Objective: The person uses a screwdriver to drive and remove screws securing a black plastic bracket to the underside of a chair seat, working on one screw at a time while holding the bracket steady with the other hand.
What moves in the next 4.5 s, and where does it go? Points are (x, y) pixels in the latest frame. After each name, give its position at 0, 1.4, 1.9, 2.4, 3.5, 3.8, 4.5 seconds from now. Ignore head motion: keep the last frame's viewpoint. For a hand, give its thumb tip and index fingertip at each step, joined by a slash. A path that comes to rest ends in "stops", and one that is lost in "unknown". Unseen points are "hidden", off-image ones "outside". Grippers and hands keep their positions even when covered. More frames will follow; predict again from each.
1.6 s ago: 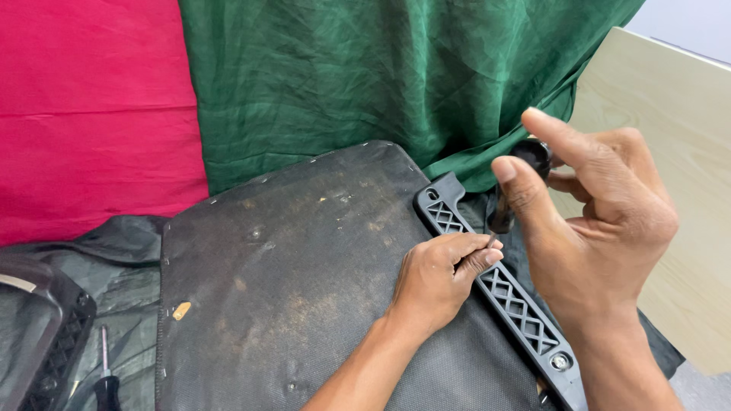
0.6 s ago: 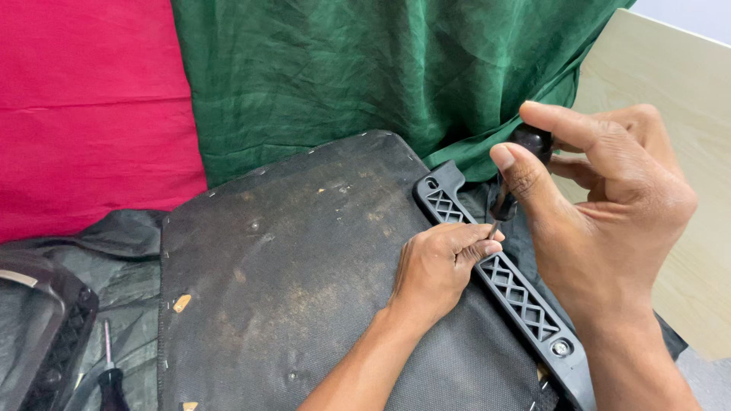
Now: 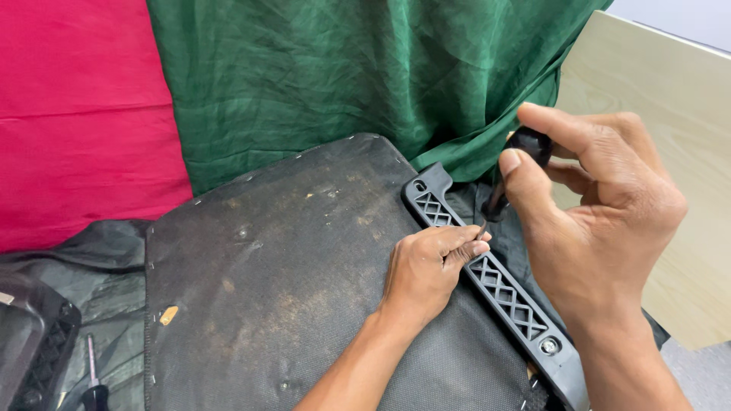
left hand: (488, 246)/(482, 228) (479, 243)/(483, 232) (479, 243)/(482, 231) (484, 245)/(479, 230) (500, 234)/(479, 226) (497, 235)/(483, 226) (495, 239)/(484, 231)
right hand: (510, 150)/(527, 108) (506, 153)/(529, 114) (510, 151)/(535, 111) (511, 144)/(540, 110) (474, 165)/(515, 115) (515, 162)/(539, 110) (527, 140)/(557, 100)

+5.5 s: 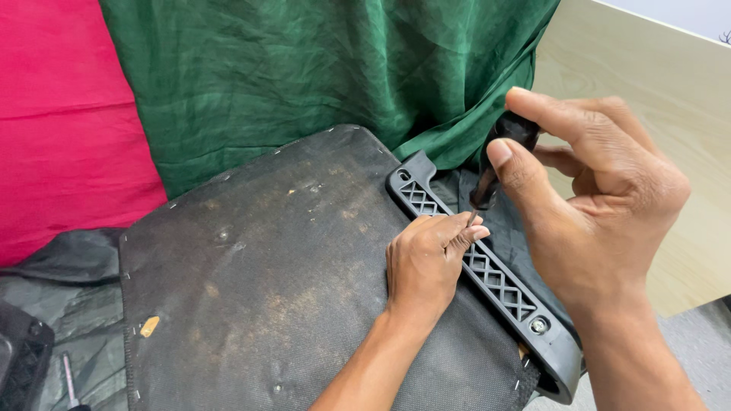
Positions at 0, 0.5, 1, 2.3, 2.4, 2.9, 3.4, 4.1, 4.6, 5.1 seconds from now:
large black-handled flathead screwdriver: (489, 183) (488, 185) (490, 183) (478, 191) (477, 193) (493, 182) (495, 168) (500, 176) stops
right hand: (498, 142)/(522, 92) (510, 133)/(513, 106) (481, 134)/(513, 80) (490, 157)/(489, 95) (483, 159)/(485, 105) (514, 138)/(508, 95) (517, 109)/(513, 73) (510, 113)/(528, 85) (516, 121)/(520, 84) (511, 115)/(527, 86)

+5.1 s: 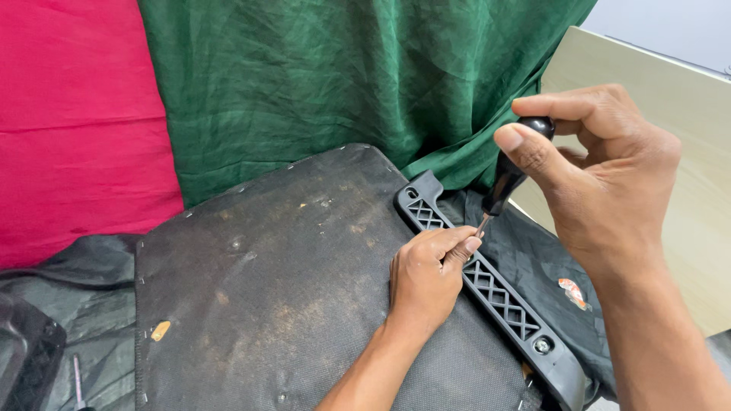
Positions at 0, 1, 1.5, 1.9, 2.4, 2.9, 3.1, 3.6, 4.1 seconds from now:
large black-handled flathead screwdriver: (500, 191) (504, 189) (500, 193) (502, 188) (500, 194) (497, 199) (491, 202) (488, 206) (500, 202)
left hand: (477, 238)/(473, 229) (475, 244)/(474, 232) (474, 254)/(466, 242) (472, 253)/(463, 249) stops
right hand: (510, 136)/(525, 111) (509, 146)/(535, 105) (511, 145)/(536, 110) (522, 140)/(538, 105) (525, 141)/(534, 105) (524, 154)/(514, 117) (480, 164)/(508, 121) (476, 168)/(510, 118) (505, 149)/(529, 115)

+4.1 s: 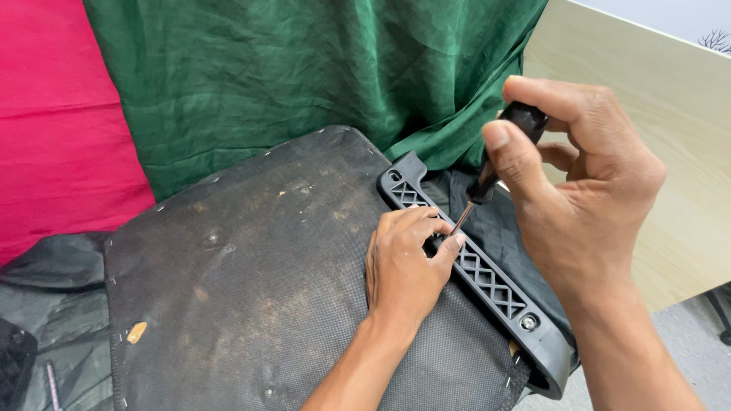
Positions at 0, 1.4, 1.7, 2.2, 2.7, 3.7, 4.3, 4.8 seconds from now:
large black-handled flathead screwdriver: (485, 183) (487, 170) (492, 168) (495, 171) (500, 169) (528, 180) (523, 167) (505, 173)
left hand: (459, 239)/(447, 232) (459, 244)/(452, 231) (460, 242)/(454, 229) (470, 246)/(461, 225) (467, 242)/(459, 231) (473, 247)/(460, 232) (475, 244)/(464, 230) (463, 253)/(456, 237)
right hand: (489, 125)/(514, 87) (492, 121)/(507, 70) (481, 109)/(505, 75) (473, 122)/(495, 76) (478, 120)/(502, 74) (502, 134)/(531, 79) (520, 113)/(543, 64) (505, 118)/(538, 66)

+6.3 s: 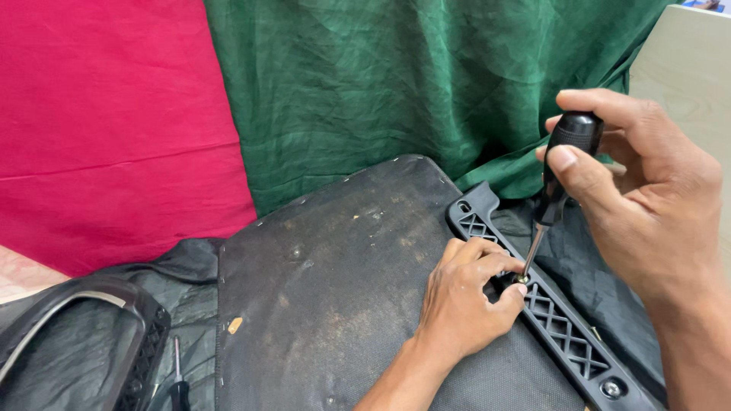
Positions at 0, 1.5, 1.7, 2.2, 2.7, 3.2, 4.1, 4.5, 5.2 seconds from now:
large black-handled flathead screwdriver: (552, 202) (549, 203) (547, 204) (545, 209) (543, 214) (544, 223) (589, 209) (622, 220) (482, 283)
left hand: (519, 290)/(519, 271) (533, 284)/(531, 271) (533, 286)/(532, 269) (535, 285)/(530, 273) (534, 283)/(528, 272) (532, 284)/(520, 275) (525, 281)/(508, 276) (519, 251)/(501, 252) (454, 247)/(457, 237)
right hand: (554, 155)/(571, 103) (558, 150)/(557, 104) (553, 158)/(554, 107) (543, 174)/(553, 124) (521, 174)/(548, 123) (527, 180)/(547, 135) (588, 180)/(616, 112) (620, 185)/(673, 116) (465, 215)/(472, 198)

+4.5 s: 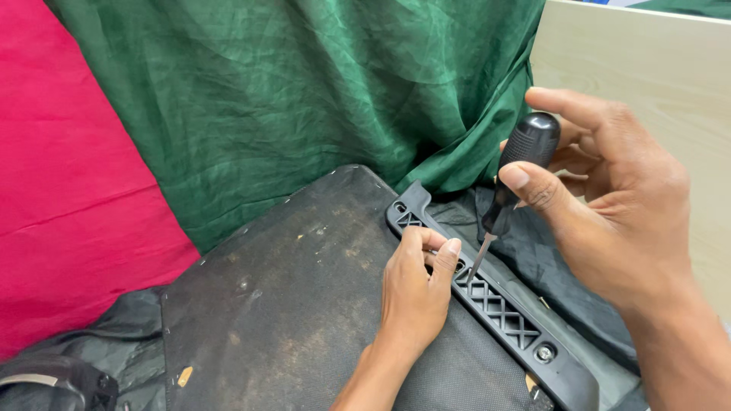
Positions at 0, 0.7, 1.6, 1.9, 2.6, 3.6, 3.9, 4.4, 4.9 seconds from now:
large black-handled flathead screwdriver: (501, 208) (421, 284) (416, 299) (414, 307) (407, 326) (399, 335) (399, 335) (475, 256) (544, 273)
small metal screw: hidden hidden hidden (383, 262) (217, 328) hidden hidden hidden hidden
left hand: (457, 244)/(443, 248) (403, 252)/(404, 241) (394, 255)/(398, 244) (391, 267)/(380, 248) (226, 320)/(219, 315) (170, 379)/(152, 390) (243, 314)/(215, 310) (469, 325)/(437, 271) (538, 344)/(537, 328)
right hand: (510, 172)/(538, 103) (402, 220)/(408, 202) (391, 243)/(404, 216) (390, 249)/(403, 220) (379, 261)/(389, 230) (365, 298)/(379, 236) (369, 288)/(387, 228) (491, 213)/(526, 138) (540, 240)/(613, 149)

